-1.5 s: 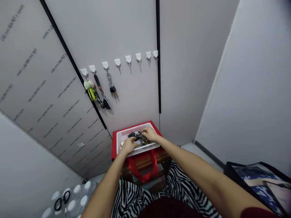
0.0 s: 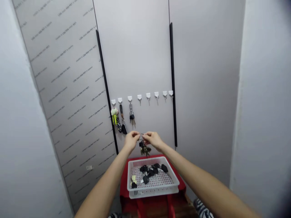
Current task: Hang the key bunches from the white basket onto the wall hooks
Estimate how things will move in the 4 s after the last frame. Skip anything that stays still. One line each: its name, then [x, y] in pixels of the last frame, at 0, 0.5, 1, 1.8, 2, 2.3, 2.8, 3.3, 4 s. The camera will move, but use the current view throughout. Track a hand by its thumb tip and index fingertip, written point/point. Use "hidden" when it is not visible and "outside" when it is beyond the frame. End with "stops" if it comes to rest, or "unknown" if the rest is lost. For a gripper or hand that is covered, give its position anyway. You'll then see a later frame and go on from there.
brass key bunch on large ring: [144, 147] [142, 110] stops
bunch of black-headed keys: [146, 178] [146, 178] [146, 178] [146, 178] [146, 178] [147, 176] [148, 170] [150, 171] [151, 129]
left hand: [139, 136]/[140, 135] [140, 111]/[140, 105] [144, 138]/[144, 133] [148, 178]/[149, 178] [147, 176]/[149, 178] [146, 172]/[148, 174] [145, 166]/[146, 168] [151, 175]/[150, 170] [150, 136]/[149, 130]
right hand: [142, 136]/[143, 138] [141, 102]/[142, 103] [146, 120]/[145, 120] [154, 176]/[150, 170] [153, 176]/[148, 170] [150, 174]/[148, 171] [151, 165]/[150, 168] [151, 162]/[151, 165] [152, 124]/[152, 125]

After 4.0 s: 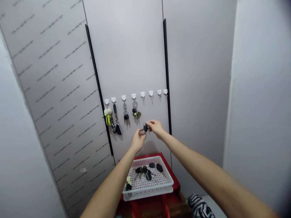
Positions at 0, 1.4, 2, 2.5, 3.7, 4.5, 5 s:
bunch of black-headed keys: [146, 128] [144, 106] stops
bunch of black-headed keys: [141, 170] [142, 169] [143, 173] [142, 169] [150, 132] [153, 102] [153, 104]
left hand: [144, 136]/[143, 130] [139, 175]/[139, 165] [143, 178]/[143, 170] [138, 169]/[140, 168] [146, 140]/[148, 132] [151, 109]/[152, 103] [148, 169]/[149, 163]
right hand: [146, 124]/[146, 125] [148, 173]/[144, 167] [150, 175]/[145, 174] [150, 170]/[145, 168] [150, 128]/[150, 130] unknown

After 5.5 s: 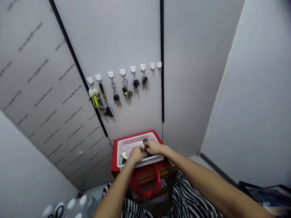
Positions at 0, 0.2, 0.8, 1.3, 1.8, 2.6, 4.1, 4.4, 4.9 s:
black keys with metal clasp: [146, 151] [147, 151] [143, 149] [144, 149] [151, 91] [154, 83] stops
black key with black fob: [145, 141] [145, 141] [145, 141] [145, 141] [145, 141] [145, 141] [150, 145] [156, 127] [165, 76]
left hand: [145, 156]/[145, 152] [145, 155]/[145, 154] [139, 144]/[141, 147] [141, 140]/[141, 140] [151, 93]/[151, 87] [148, 114]/[147, 111] unknown
right hand: [149, 150]/[145, 151] [151, 154]/[147, 154] [145, 147]/[142, 149] [143, 140]/[143, 142] [152, 84]/[152, 86] [156, 86]/[154, 84] [150, 138]/[149, 138] [154, 121]/[153, 122] [165, 70]/[163, 70]

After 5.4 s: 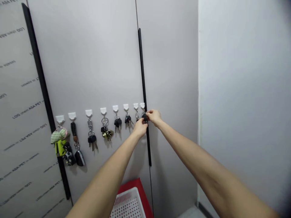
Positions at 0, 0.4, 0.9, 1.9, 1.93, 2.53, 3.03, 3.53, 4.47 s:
key bunch with neon yellow fob and checked bow: [60, 145] [60, 145] [60, 145] [62, 141] [61, 141] [36, 111] [104, 205] [109, 216] [109, 216]
black car key with leather strap: [77, 146] [77, 146] [77, 146] [77, 144] [76, 144] [55, 131] [86, 167] [110, 196] [110, 196]
brass key bunch on large ring: [107, 131] [107, 131] [107, 131] [107, 130] [108, 129] [94, 149] [106, 176] [118, 201] [118, 201]
left hand: [147, 126]/[146, 119] [121, 181]/[120, 170] [77, 135]/[67, 108] [65, 149]/[52, 140] [62, 147]/[51, 138] [40, 122]/[31, 110] outside/[99, 189] [116, 124]/[114, 122] [110, 185]/[116, 180]
right hand: [146, 114]/[145, 114] [140, 178]/[133, 173] [96, 129]/[108, 103] [99, 127]/[102, 126] [99, 124]/[102, 124] [86, 138]/[84, 142] [113, 173]/[108, 172] [128, 116]/[127, 116] [130, 148]/[126, 145]

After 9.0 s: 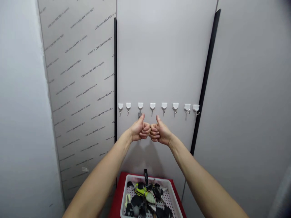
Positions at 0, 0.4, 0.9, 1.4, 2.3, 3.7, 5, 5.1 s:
key bunch with neon yellow fob and checked bow: [144, 192] [144, 192] [144, 192] [144, 192] [144, 187] [151, 184] [147, 181] [148, 185]
black car key with leather strap: [146, 177] [146, 177] [146, 177] [146, 177] [134, 171] hidden hidden hidden
left hand: [144, 113]/[144, 130] [145, 117]/[144, 131] [143, 127]/[143, 142] [142, 194]/[142, 185] [139, 176]/[140, 182] [139, 177]/[142, 177] [143, 182]/[144, 182] [144, 184]/[144, 180]
right hand: [158, 116]/[158, 130] [155, 118]/[156, 131] [152, 128]/[152, 142] [150, 191]/[149, 185] [156, 188]/[152, 185] [162, 180]/[158, 180] [158, 178]/[157, 179] [158, 183]/[157, 181]

